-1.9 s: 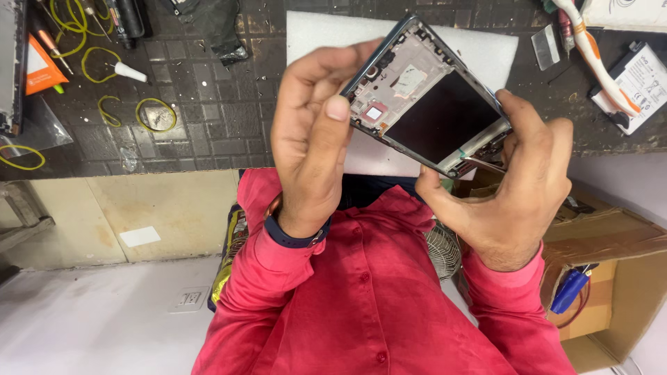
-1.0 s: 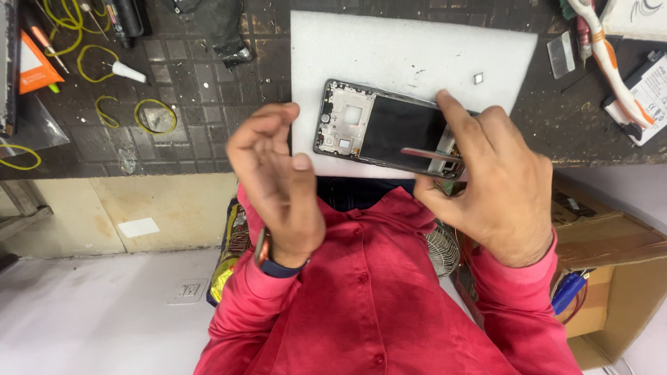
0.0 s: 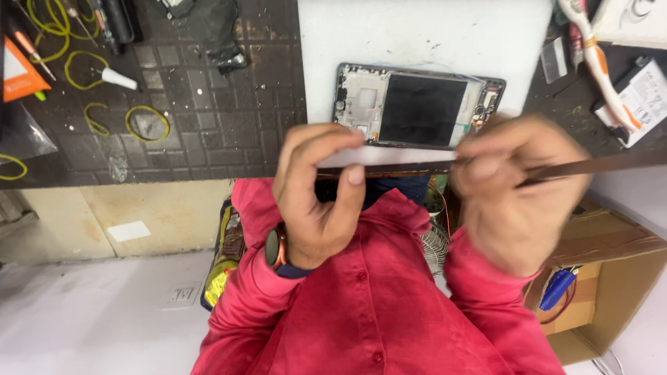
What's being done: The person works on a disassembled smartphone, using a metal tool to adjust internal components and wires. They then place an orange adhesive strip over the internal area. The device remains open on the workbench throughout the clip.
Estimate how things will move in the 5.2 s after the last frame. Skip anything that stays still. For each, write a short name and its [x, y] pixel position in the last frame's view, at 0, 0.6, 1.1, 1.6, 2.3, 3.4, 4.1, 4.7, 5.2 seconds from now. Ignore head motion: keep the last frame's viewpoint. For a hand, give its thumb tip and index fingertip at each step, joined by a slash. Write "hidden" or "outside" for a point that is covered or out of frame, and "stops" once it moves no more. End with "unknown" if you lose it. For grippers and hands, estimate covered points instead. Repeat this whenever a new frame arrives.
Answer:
metal tweezers: [589, 167] [494, 153] [448, 169] [451, 145] [579, 51] [571, 40] stops
small square phone component: [462, 103] [406, 195] [381, 167] [358, 143] [350, 144] [364, 110] hidden hidden hidden
left hand: [360, 160]/[351, 132] [407, 205]/[398, 180] [375, 171]/[370, 160] [352, 161]/[340, 142] [340, 149]/[337, 136] [339, 132]/[326, 105] [338, 126]/[319, 87] [337, 122]/[323, 88] [339, 124]/[350, 90]
right hand: [484, 159]/[471, 163] [430, 187]/[415, 197] [387, 169]/[387, 162] [364, 144]/[370, 144] [567, 64]/[587, 34] [368, 117]/[378, 105] [353, 104]/[349, 83] [355, 99]/[356, 86] [482, 115]/[492, 110]

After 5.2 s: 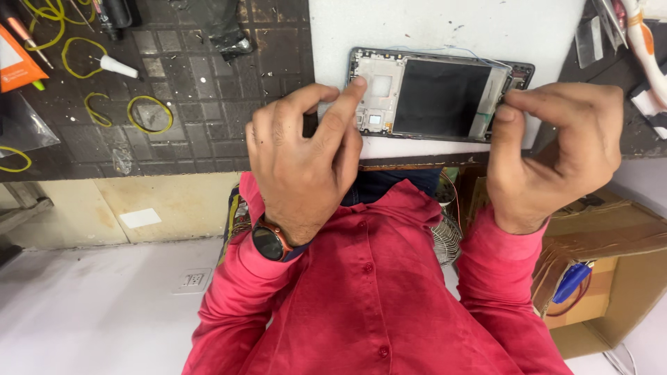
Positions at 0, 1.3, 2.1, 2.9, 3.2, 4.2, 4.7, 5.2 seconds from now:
open smartphone frame: [438, 97] [439, 100] [432, 100] [432, 100] [432, 100] [432, 100] [429, 103] [427, 122]
left hand: [347, 118]/[358, 82] [350, 115]/[356, 95] [344, 115]/[323, 80] [344, 115]/[322, 84] [344, 117]/[322, 82] [345, 124]/[317, 89] [372, 165]/[309, 90] [373, 173]/[324, 85]
right hand: [502, 107]/[514, 103] [459, 153]/[525, 68] [362, 96]/[365, 89] [360, 94]/[358, 86] [361, 94]/[361, 83] [421, 155]/[495, 46] [457, 153]/[506, 74] [456, 159]/[491, 76]

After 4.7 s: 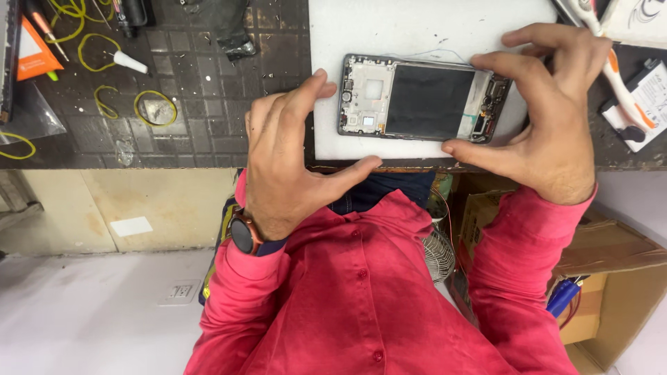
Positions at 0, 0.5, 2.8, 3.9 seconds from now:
left hand: [371, 154]/[318, 74] [371, 162]/[331, 71] [363, 145]/[327, 94] [368, 153]/[331, 90]

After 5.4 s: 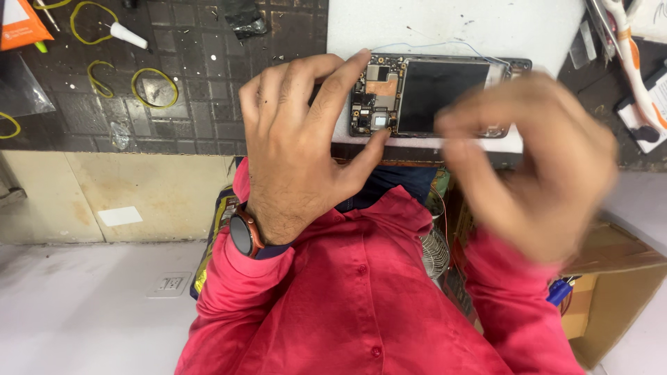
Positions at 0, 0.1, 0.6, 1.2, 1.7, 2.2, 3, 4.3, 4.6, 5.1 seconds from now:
open smartphone frame: [438, 96] [438, 96] [438, 96] [438, 96] [438, 96] [438, 96] [441, 86] [439, 64] [440, 66] [435, 86]
phone motherboard with orange strip: [377, 94] [377, 94] [377, 94] [377, 94] [377, 94] [377, 94] [396, 70] [451, 17] [451, 22] [445, 46]
left hand: [382, 133]/[361, 57] [384, 133]/[360, 56] [382, 143]/[363, 58] [383, 143]/[370, 54] [382, 142]/[373, 53] [378, 146]/[369, 63] [344, 100]/[287, 46] [437, 53]/[444, 13] [439, 51]/[444, 3] [454, 40]/[452, 27]
right hand: [445, 132]/[455, 120] [438, 157]/[448, 143] [397, 183]/[407, 160] [421, 154]/[409, 107] [413, 151]/[404, 103] [435, 157]/[483, 44] [438, 141]/[497, 51] outside outside [489, 33]/[501, 17]

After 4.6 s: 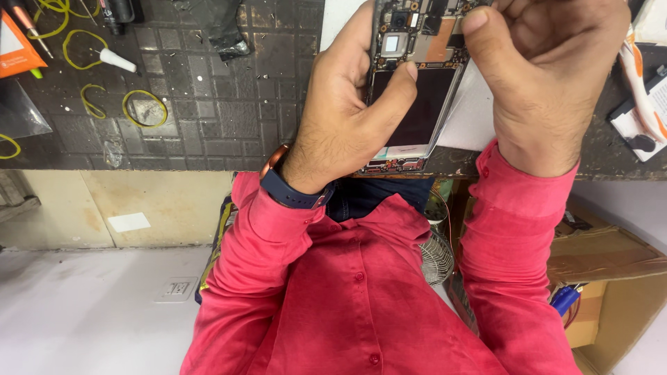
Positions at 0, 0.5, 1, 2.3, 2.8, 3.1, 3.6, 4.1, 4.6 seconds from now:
open smartphone frame: [417, 79] [412, 101] [418, 103] [423, 107] [415, 105] [407, 103] [401, 106] [414, 102] [410, 100]
phone motherboard with orange strip: [425, 36] [418, 62] [427, 66] [429, 69] [421, 66] [412, 58] [407, 64] [423, 54] [419, 52]
left hand: [415, 65]/[417, 17] [427, 56]/[425, 42] [425, 61]/[434, 43] [434, 68]/[438, 35] [423, 64]/[427, 31] [411, 54]/[412, 39] [407, 48]/[414, 32] [419, 66]/[414, 33] [413, 66]/[409, 40]
right hand: [472, 9]/outside [464, 46]/[476, 29] [468, 48]/[481, 37] [463, 44]/[516, 1] [472, 43]/[520, 4] [465, 54]/[495, 21] [459, 65]/[473, 25] [472, 57]/outside [488, 60]/[492, 3]

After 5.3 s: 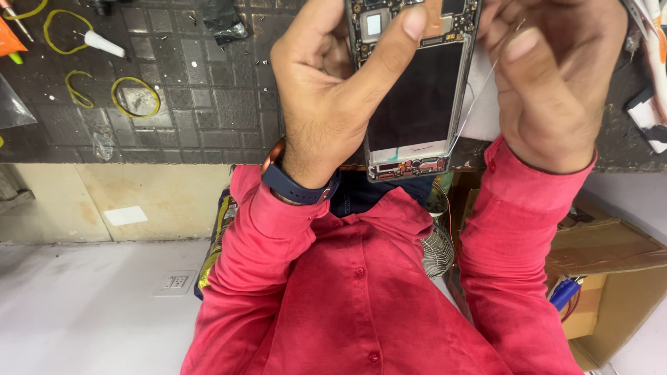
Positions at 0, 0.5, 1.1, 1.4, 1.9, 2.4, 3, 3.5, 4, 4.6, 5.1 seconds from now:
open smartphone frame: [413, 68] [413, 72] [406, 77] [409, 73] [408, 73] [403, 84] [404, 99] [406, 100] [408, 95] stops
phone motherboard with orange strip: [417, 19] [412, 21] [404, 30] [405, 25] [401, 26] [396, 40] [398, 61] [401, 61] [403, 52] stops
left hand: [413, 29]/[401, 9] [411, 28]/[398, 3] [404, 34]/[388, 9] [405, 31]/[388, 6] [409, 39]/[383, 9] [411, 46]/outside [434, 49]/[426, 18] [436, 50]/[428, 19] [437, 47]/[424, 21] [436, 40]/[420, 24] [437, 43]/[419, 23]
right hand: [519, 46]/[519, 10] [580, 20]/outside [594, 39]/[600, 15] [462, 93]/[501, 72] [482, 67]/[505, 65] [464, 48]/[493, 41] [462, 48]/[483, 55] [455, 54]/[477, 62] [481, 91]/[519, 82] [478, 96]/[500, 77] [481, 73]/[492, 58]

